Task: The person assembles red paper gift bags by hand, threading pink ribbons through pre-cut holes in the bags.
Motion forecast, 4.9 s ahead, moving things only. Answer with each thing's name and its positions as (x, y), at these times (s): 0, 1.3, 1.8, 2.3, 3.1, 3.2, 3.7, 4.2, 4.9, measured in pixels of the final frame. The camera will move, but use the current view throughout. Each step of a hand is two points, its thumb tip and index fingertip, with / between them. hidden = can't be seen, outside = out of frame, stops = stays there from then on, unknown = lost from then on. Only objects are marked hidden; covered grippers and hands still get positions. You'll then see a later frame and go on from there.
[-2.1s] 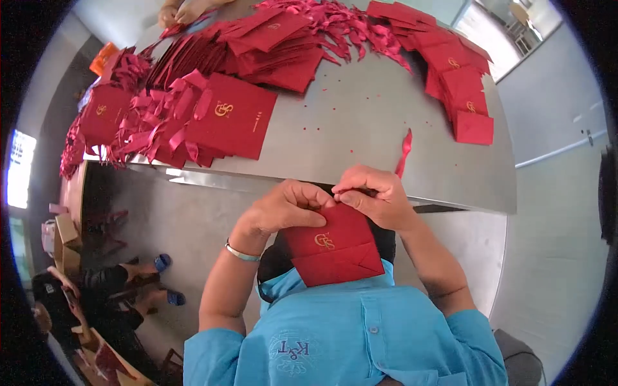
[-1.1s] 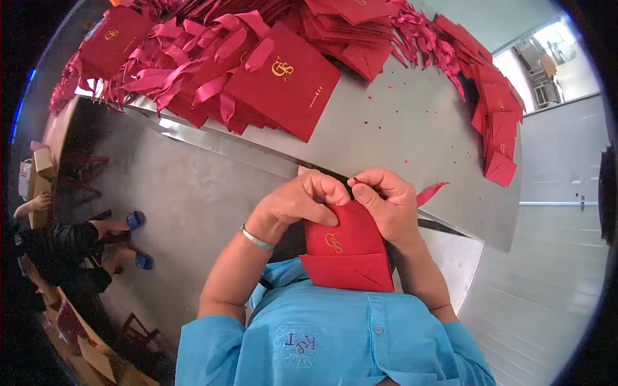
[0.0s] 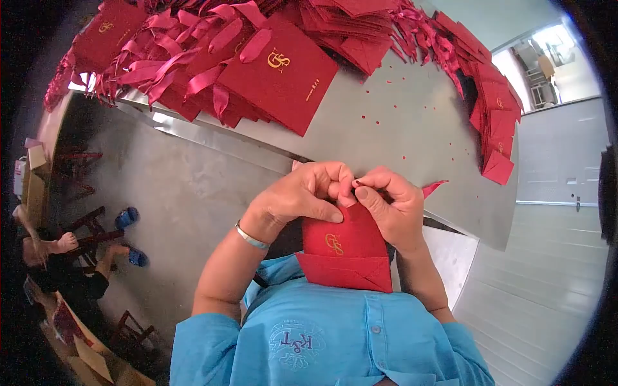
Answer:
small red paper gift bag: (345, 246) (346, 240) (345, 238) (347, 237) (341, 234) (341, 235) (351, 240) (384, 249) (393, 253)
pink satin ribbon: (427, 191) (431, 186) (430, 188) (396, 217) (426, 193) (425, 196) (391, 225) (409, 255) (422, 249)
left hand: (337, 226)/(341, 191) (346, 221)/(342, 203) (344, 214)/(342, 207) (347, 216)/(344, 209) (345, 215)/(346, 202) (345, 215)/(346, 201) (356, 217)/(361, 203) (378, 236)/(376, 223) (387, 246)/(393, 241)
right hand: (358, 189)/(359, 185) (364, 182)/(366, 176) (364, 184)/(360, 175) (375, 211)/(381, 209) (370, 211)/(368, 212) (369, 215)/(367, 213) (385, 216)/(386, 206) (402, 218)/(392, 214) (401, 235)/(392, 220)

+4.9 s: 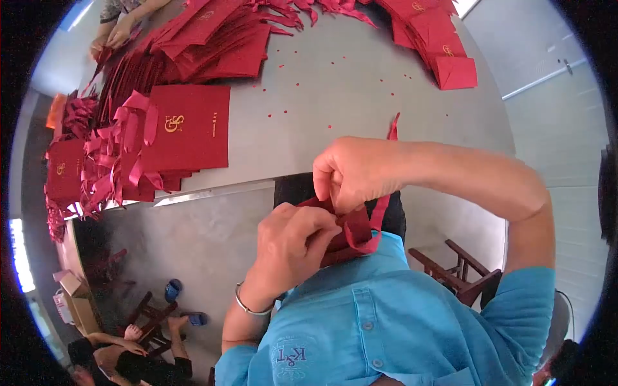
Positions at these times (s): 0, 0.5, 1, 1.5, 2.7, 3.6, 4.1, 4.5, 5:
small red paper gift bag: (342, 234) (345, 224) (346, 222) (349, 221) (341, 221) (340, 226) (340, 228) (341, 218) (340, 221)
pink satin ribbon: (379, 214) (368, 207) (354, 183) (361, 175) (383, 225) (377, 201) (357, 182) (378, 201) (367, 190)
left hand: (334, 229)/(330, 225) (332, 205)/(326, 195) (337, 197)/(342, 177) (341, 196)/(346, 179) (340, 183)/(339, 172) (340, 180)/(339, 170) stops
right hand: (342, 212)/(331, 200) (325, 127)/(329, 118) (340, 103)/(342, 96) (382, 125)/(399, 132) (440, 300)/(441, 298) (412, 239)/(416, 203) (384, 168)/(386, 162) (388, 207)/(381, 195) (369, 164)/(359, 156)

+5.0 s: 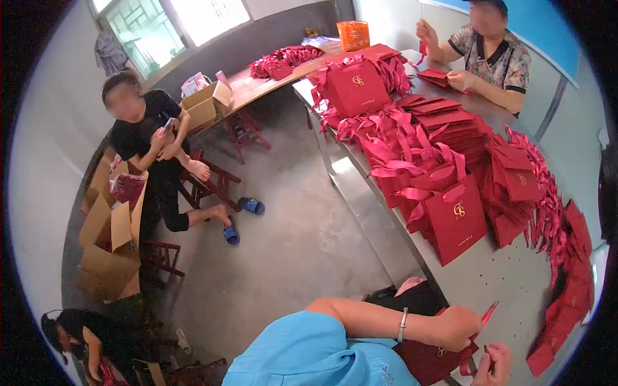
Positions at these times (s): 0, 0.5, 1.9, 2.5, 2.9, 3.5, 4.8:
small red paper gift bag: (435, 357) (433, 359) (439, 350) (444, 345) (438, 345) (431, 348) (435, 343)
pink satin ribbon: (467, 361) (463, 361) (465, 351) (483, 323) (459, 347) (453, 353) (468, 317)
left hand: (464, 342)/(466, 337) (463, 343)/(468, 338) (446, 330)/(453, 328) (442, 322)/(455, 321) (437, 317)/(455, 313) (426, 329)/(442, 318) (426, 328)/(445, 312)
right hand: (488, 353)/(490, 346) (474, 354)/(476, 347) (473, 356)/(476, 351) (465, 341)/(469, 336) (466, 330)/(466, 325) (462, 332)/(462, 327) (459, 329)/(461, 325)

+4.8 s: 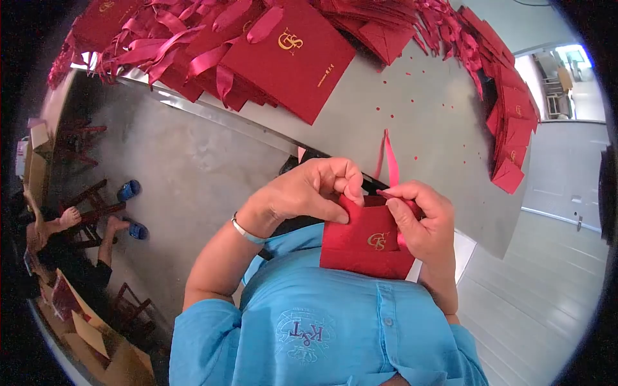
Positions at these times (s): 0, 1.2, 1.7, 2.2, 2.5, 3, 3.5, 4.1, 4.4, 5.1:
small red paper gift bag: (368, 240) (370, 243) (368, 248) (372, 256) (372, 259) (373, 254) (377, 250) (378, 250) (379, 248) (389, 250)
pink satin ribbon: (394, 179) (393, 177) (397, 182) (392, 189) (388, 188) (394, 185) (407, 179) (414, 179) (421, 178) (432, 175)
left hand: (342, 225)/(354, 191) (350, 224)/(354, 191) (357, 218)/(363, 199) (363, 226)/(364, 195) (364, 234)/(368, 200) (361, 228)/(367, 198) (361, 222)/(369, 199) (370, 218)/(370, 199) (371, 218)/(370, 199) (373, 219)/(377, 194)
right hand: (390, 203)/(390, 196) (393, 197)/(392, 190) (401, 202)/(400, 195) (394, 207)/(388, 199) (393, 208)/(386, 200) (398, 210)/(393, 202) (404, 208)/(405, 200) (404, 204)/(406, 197) (406, 207)/(409, 198) (410, 208)/(417, 201)

